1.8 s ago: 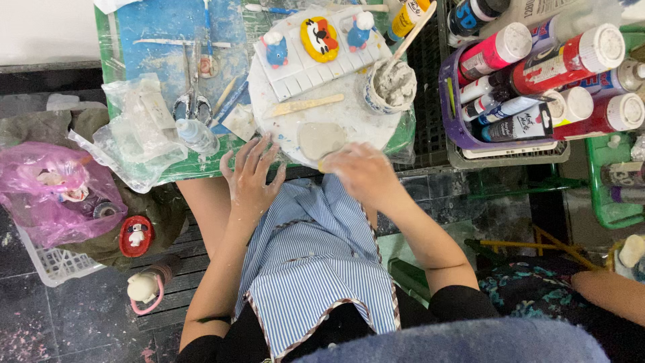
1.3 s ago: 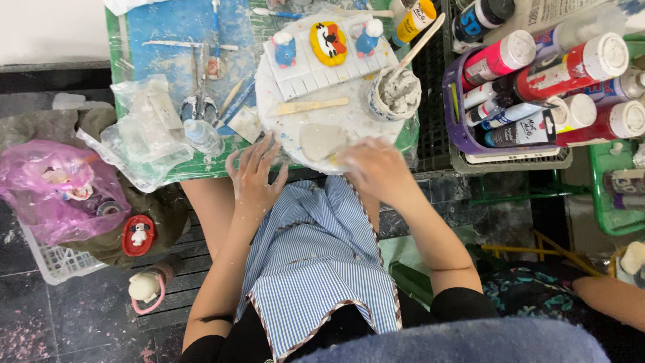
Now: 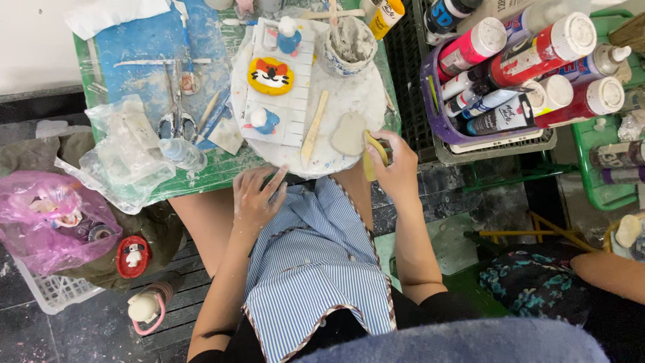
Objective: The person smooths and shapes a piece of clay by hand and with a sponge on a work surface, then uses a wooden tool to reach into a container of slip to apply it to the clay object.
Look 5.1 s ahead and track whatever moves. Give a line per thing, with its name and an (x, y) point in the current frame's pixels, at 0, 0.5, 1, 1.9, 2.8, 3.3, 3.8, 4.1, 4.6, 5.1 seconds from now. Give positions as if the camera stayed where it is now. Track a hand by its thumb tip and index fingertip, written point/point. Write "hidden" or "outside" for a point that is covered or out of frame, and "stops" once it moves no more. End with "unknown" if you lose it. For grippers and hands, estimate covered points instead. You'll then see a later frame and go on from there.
thin yellow sponge: (374, 153) (358, 177) (353, 179) (318, 160) (312, 153) hidden hidden hidden hidden hidden
left hand: (284, 184)/(286, 165) (301, 190)/(305, 171) (293, 188)/(287, 166) (282, 183)/(270, 159) (292, 180)/(279, 151) (284, 177)/(276, 153) (282, 175)/(273, 150) (279, 176)/(271, 148) stops
right hand: (370, 147)/(376, 134) (360, 170)/(365, 159) (349, 172)/(352, 161) (318, 165)/(311, 153) (328, 167)/(313, 155) (311, 147)/(301, 137) (338, 163)/(335, 152) (315, 159)/(305, 152) (300, 157)/(294, 150) (336, 126)/(334, 127)

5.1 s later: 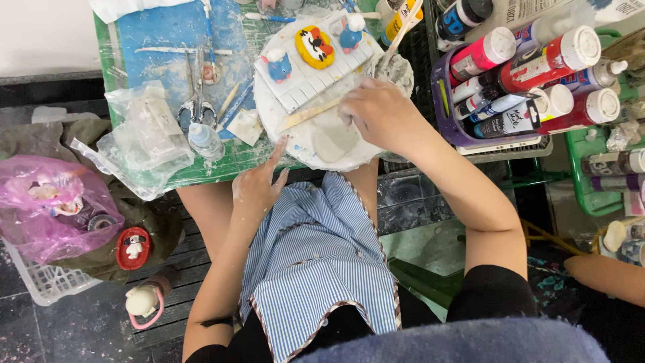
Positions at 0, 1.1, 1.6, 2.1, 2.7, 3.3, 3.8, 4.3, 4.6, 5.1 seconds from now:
thin yellow sponge: hidden (341, 153) (359, 143) (360, 142) (358, 133) (359, 138) (355, 131) (358, 142) (356, 146) (352, 153)
left hand: (287, 174)/(283, 137) (289, 178)/(281, 141) (290, 178)/(283, 143) (293, 180)/(288, 145) (294, 179)/(288, 144) (298, 174)/(288, 148) (326, 176)/(299, 134) (326, 165)/(299, 122) (323, 161)/(300, 119) (324, 159)/(301, 105)
right hand: (354, 121)/(352, 122) (352, 160)/(348, 162) (369, 154)/(367, 152) (371, 151)/(364, 155) (363, 145)/(361, 147) (371, 150)/(366, 153) (363, 142)/(362, 144) (369, 149)/(366, 151) (359, 142)/(358, 143) (356, 147)/(354, 148)

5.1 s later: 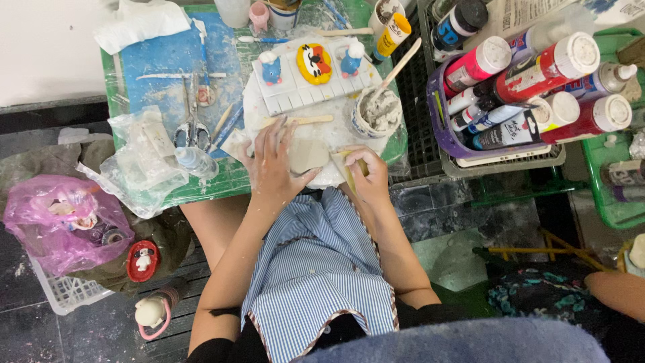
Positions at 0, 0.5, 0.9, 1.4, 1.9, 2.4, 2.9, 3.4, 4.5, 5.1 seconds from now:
flat grey clay piece: (307, 155) (308, 156) (313, 159) (319, 158) (313, 154) (280, 153) (273, 149) (316, 134) (314, 153) (312, 151)
thin yellow sponge: (347, 166) (348, 169) (348, 168) (349, 167) (352, 167) (352, 164) (353, 165) (360, 168) (356, 184) (354, 185)
left hand: (318, 174)/(292, 124) (308, 181)/(289, 129) (320, 175)/(309, 124) (327, 173)/(326, 115) (323, 172)/(320, 117) (293, 171)/(269, 117) (286, 160)/(249, 111) (333, 149)/(293, 96) (324, 175)/(296, 129) (324, 169)/(305, 135)
right hand: (352, 161)/(349, 162) (351, 163)/(350, 164) (353, 162)/(352, 162) (354, 161)/(353, 162) (355, 160)/(354, 162) (357, 157)/(355, 160) (356, 157)/(355, 160) (362, 156)/(364, 159) (352, 172)/(352, 172) (353, 172)/(352, 173)

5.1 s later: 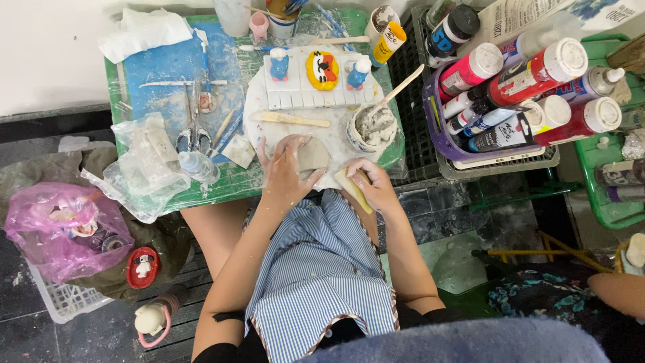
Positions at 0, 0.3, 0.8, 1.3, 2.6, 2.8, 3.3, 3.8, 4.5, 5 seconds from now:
flat grey clay piece: (312, 154) (312, 155) (335, 152) stops
thin yellow sponge: (354, 188) (354, 188) (354, 186) (347, 159) (351, 169) (358, 133) (348, 186) (343, 144) (360, 147) (373, 149)
left hand: (324, 172)/(305, 139) (329, 175)/(296, 124) (306, 179)/(283, 136) (295, 184)/(289, 165) (302, 182)/(287, 169) (302, 182)/(287, 170) (303, 184)/(288, 172) (303, 185)/(289, 173) stops
right hand: (353, 175)/(351, 176) (352, 176)/(352, 176) (351, 174)/(350, 173) (342, 158)/(344, 148) (344, 175)/(341, 167) (351, 135)/(353, 124) (343, 181)/(338, 173) (339, 144)/(335, 136) (336, 157)/(327, 145) (367, 144)/(368, 136)

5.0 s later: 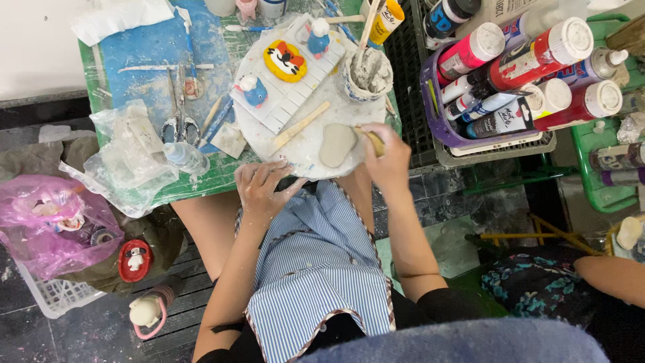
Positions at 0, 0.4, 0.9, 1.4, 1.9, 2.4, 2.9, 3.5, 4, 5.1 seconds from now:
round white turntable: (309, 102) (309, 102) (309, 102) (309, 102) (309, 102) (311, 102) (284, 89) (283, 76) (284, 72) (298, 88)
flat grey clay piece: (337, 145) (337, 145) (337, 145) (337, 145) (337, 145) (337, 145) (337, 145) (337, 145) (337, 145) (259, 113)
thin yellow sponge: (372, 141) (334, 190) (374, 156) (350, 178) (353, 161) (371, 157) (307, 83) (321, 83) (305, 82) (319, 102)
small clear spray bottle: (185, 158) (185, 158) (185, 158) (185, 158) (185, 158) (185, 158) (185, 158) (120, 64) (121, 1) (127, 10)
left hand: (301, 179)/(286, 171) (301, 178)/(285, 168) (303, 180)/(287, 172) (303, 180)/(285, 170) (300, 179)/(282, 170) (277, 177)/(268, 159) (199, 155)/(152, 128) (152, 72)/(96, 39) (143, 9)/outside (265, 142)/(235, 103)
right hand: (366, 137)/(367, 127) (326, 182)/(327, 176) (369, 145)/(383, 131) (344, 165)/(350, 152) (346, 158)/(352, 148) (369, 138)/(379, 118) (311, 80)/(314, 53) (345, 72)/(352, 56) (325, 72)/(324, 51) (333, 97)/(339, 77)

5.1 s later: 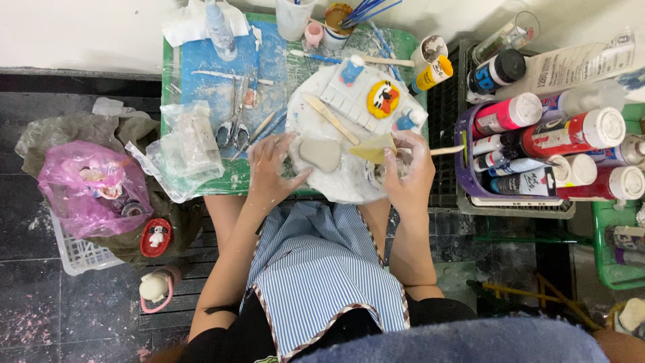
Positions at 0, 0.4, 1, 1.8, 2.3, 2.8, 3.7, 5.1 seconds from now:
flat grey clay piece: (321, 153) (330, 167) (384, 174) stops
thin yellow sponge: (374, 151) (379, 178) (405, 201) (409, 190) (403, 202) (403, 195) (413, 195) (423, 187)
left hand: (310, 172)/(293, 133) (329, 186)/(320, 156) (319, 204)/(310, 183) (309, 195)/(299, 175) (310, 194)/(303, 178) (310, 194)/(303, 176) (312, 193)/(303, 175) (308, 189)/(298, 171)
right hand: (389, 149)/(399, 134) (397, 180)/(409, 169) (411, 188)/(428, 177) (411, 177)/(416, 168) (398, 189)/(407, 174) (396, 190)/(406, 180) (400, 193)/(412, 180) (428, 174)/(442, 163)

